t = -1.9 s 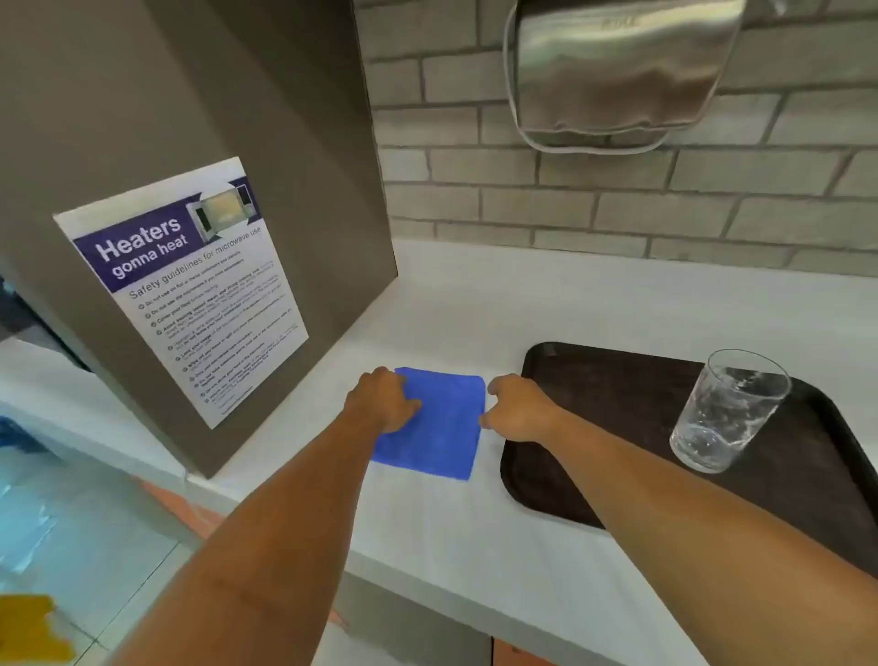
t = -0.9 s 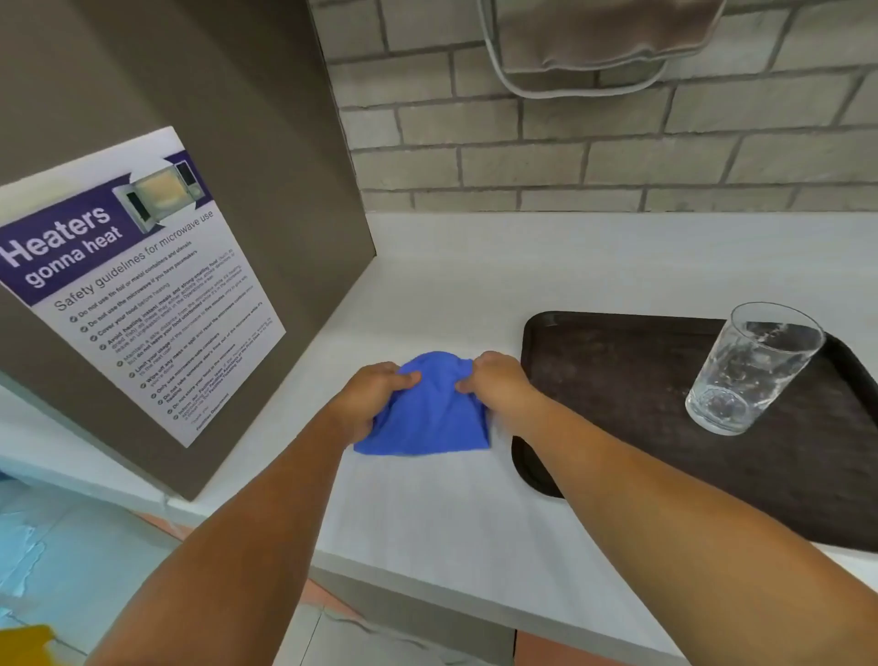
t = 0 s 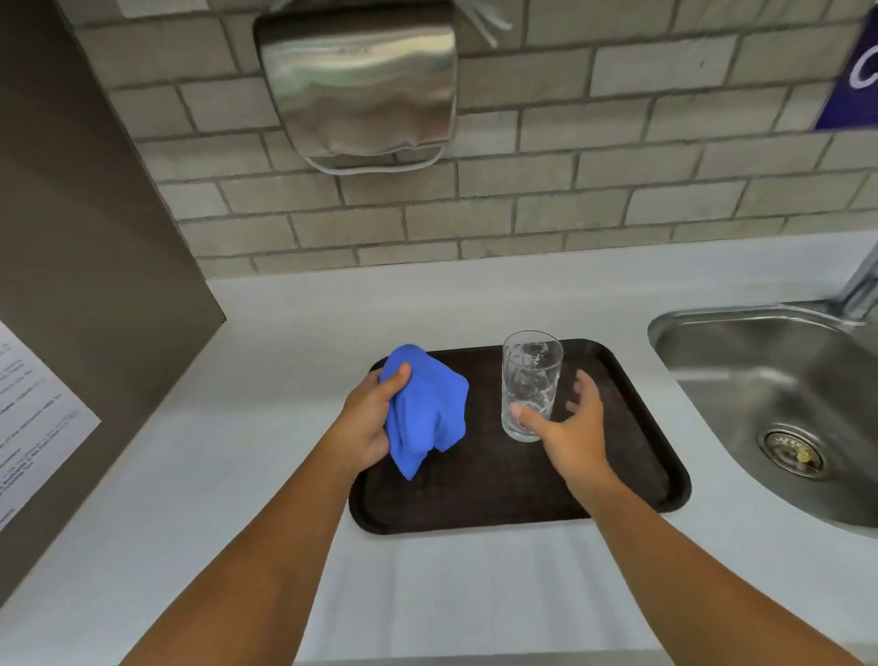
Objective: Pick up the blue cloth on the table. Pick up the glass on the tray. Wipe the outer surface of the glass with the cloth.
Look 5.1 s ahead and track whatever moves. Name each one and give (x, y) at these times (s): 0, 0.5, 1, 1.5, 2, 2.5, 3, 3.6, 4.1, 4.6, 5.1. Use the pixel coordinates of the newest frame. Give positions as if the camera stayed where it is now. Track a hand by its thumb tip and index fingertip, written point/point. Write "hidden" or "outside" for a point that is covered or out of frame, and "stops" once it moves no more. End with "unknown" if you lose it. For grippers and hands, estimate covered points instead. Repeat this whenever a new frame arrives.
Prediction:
blue cloth: (423, 408) (431, 409) (446, 331) (431, 291) (427, 270) (396, 330) (403, 306) (419, 324) (433, 370) (418, 342) (441, 305)
clear drinking glass: (530, 387) (530, 386) (518, 342) (480, 292) (467, 296) (447, 285) (461, 282) (471, 280) (453, 293) (457, 300) (476, 302)
left hand: (408, 365)/(418, 369) (418, 366)/(427, 370) (444, 301)/(449, 295) (437, 242)/(437, 231) (451, 249)/(422, 191) (393, 244)/(419, 253) (397, 211)/(423, 234) (405, 240)/(433, 248) (413, 290)/(438, 300) (399, 276)/(398, 264) (443, 255)/(436, 229)
right hand: (513, 408)/(573, 375) (513, 411)/(532, 369) (518, 329)/(495, 329) (498, 257)/(455, 275) (465, 244)/(434, 273) (475, 240)/(414, 262) (498, 236)/(428, 267) (493, 234)/(443, 271) (479, 250)/(428, 290) (480, 256)/(450, 287) (484, 263)/(447, 291)

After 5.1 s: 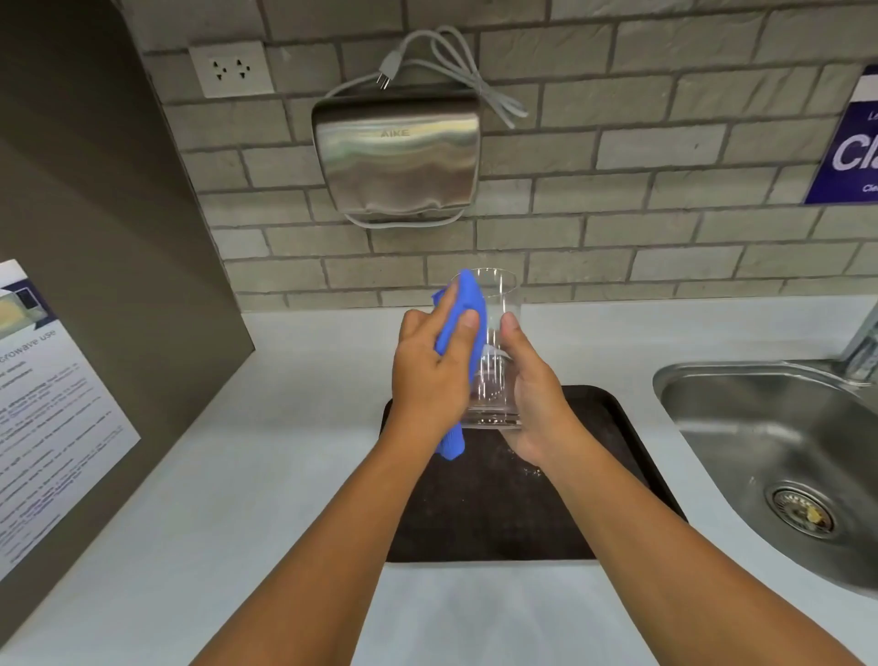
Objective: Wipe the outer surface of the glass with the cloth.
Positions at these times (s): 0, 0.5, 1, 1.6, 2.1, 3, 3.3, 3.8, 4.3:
blue cloth: (460, 350) (451, 363) (438, 385) (456, 355) (460, 352) (459, 364) (443, 402) (443, 417) (443, 403)
clear drinking glass: (490, 349) (491, 357) (478, 351) (486, 360) (487, 364) (491, 371) (488, 380) (483, 367) (481, 373)
left hand: (463, 308)/(457, 285) (452, 306)/(461, 302) (425, 322)/(431, 315) (458, 319)/(444, 289) (464, 319)/(458, 299) (474, 340)/(454, 299) (437, 332)/(457, 355) (443, 339)/(466, 358) (425, 340)/(434, 336)
right hand: (497, 316)/(464, 337) (504, 324)/(459, 346) (505, 322)/(466, 341) (482, 331)/(462, 355) (489, 335)/(461, 358) (481, 338)/(467, 364) (492, 350)/(459, 372) (499, 337)/(459, 365) (502, 341)/(482, 364)

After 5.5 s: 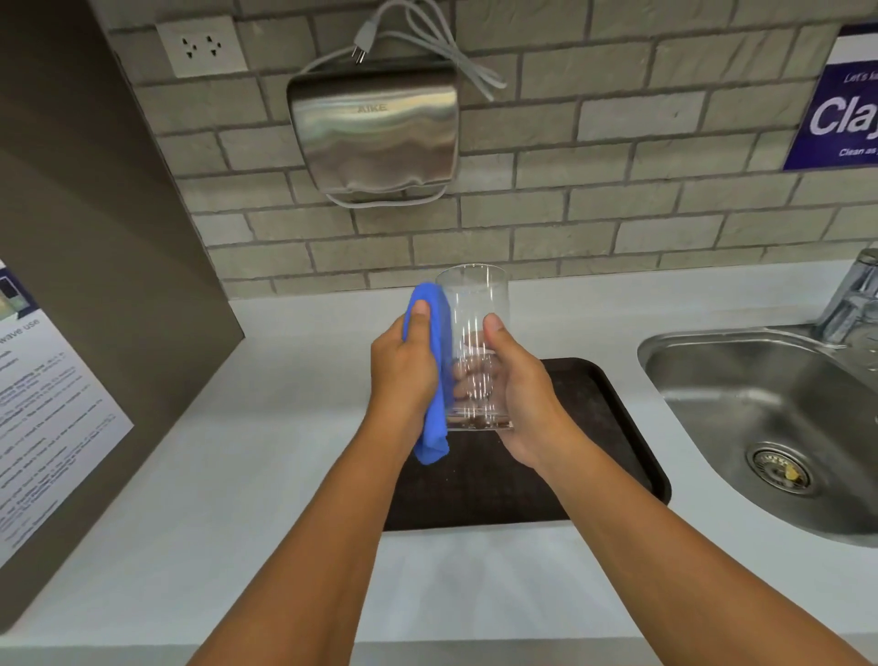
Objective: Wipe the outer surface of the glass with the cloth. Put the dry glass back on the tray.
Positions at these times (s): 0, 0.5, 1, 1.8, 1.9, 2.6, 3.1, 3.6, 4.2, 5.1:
blue cloth: (434, 373) (435, 376) (436, 369) (430, 362) (427, 355) (432, 404) (418, 407) (394, 429) (393, 447) (379, 439)
clear drinking glass: (475, 347) (470, 356) (480, 352) (466, 349) (463, 349) (462, 350) (494, 366) (495, 389) (495, 399) (493, 399)
left hand: (418, 300)/(439, 313) (416, 310)/(435, 328) (427, 295)/(448, 311) (417, 304)/(425, 301) (424, 309)/(422, 292) (416, 336)/(439, 345) (369, 356)/(406, 365) (356, 385)/(389, 389) (357, 402)/(387, 408) (355, 392)/(387, 397)
right hand: (480, 321)/(453, 348) (479, 320)/(462, 342) (490, 325)/(455, 344) (481, 321)/(457, 346) (475, 314)/(454, 341) (465, 330)/(431, 350) (485, 354)/(479, 353) (476, 407)/(491, 372) (476, 417)/(497, 384) (418, 392)/(399, 413)

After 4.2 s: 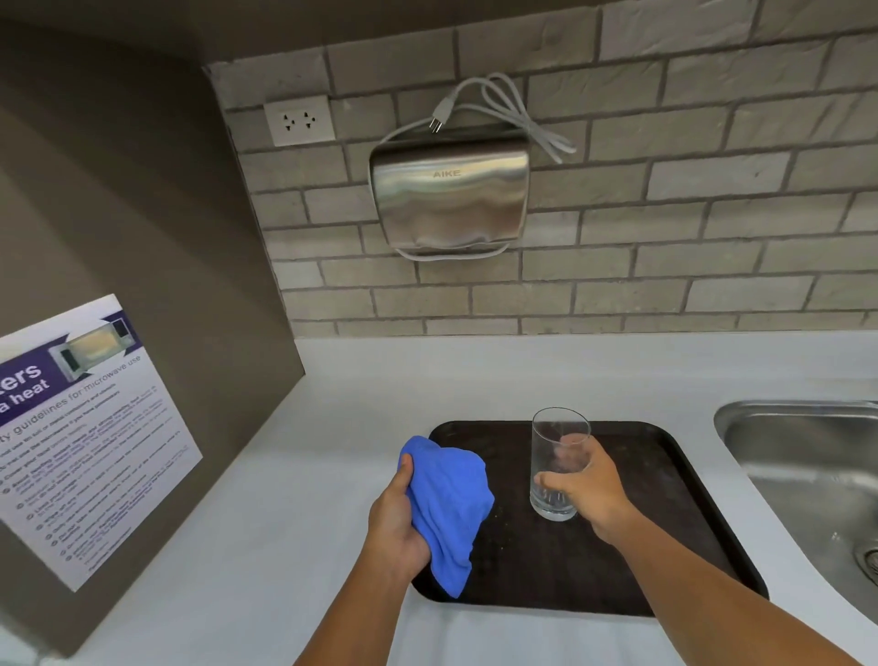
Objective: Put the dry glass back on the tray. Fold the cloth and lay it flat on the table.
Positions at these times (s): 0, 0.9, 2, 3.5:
blue cloth: (449, 508) (437, 501) (381, 515) (345, 526)
left hand: (416, 457)/(443, 464) (416, 448)/(446, 454) (363, 474)/(368, 461) (310, 481)/(318, 464)
right hand: (536, 482)/(558, 447) (481, 454)/(459, 474) (413, 458)/(412, 451) (392, 493)/(382, 475)

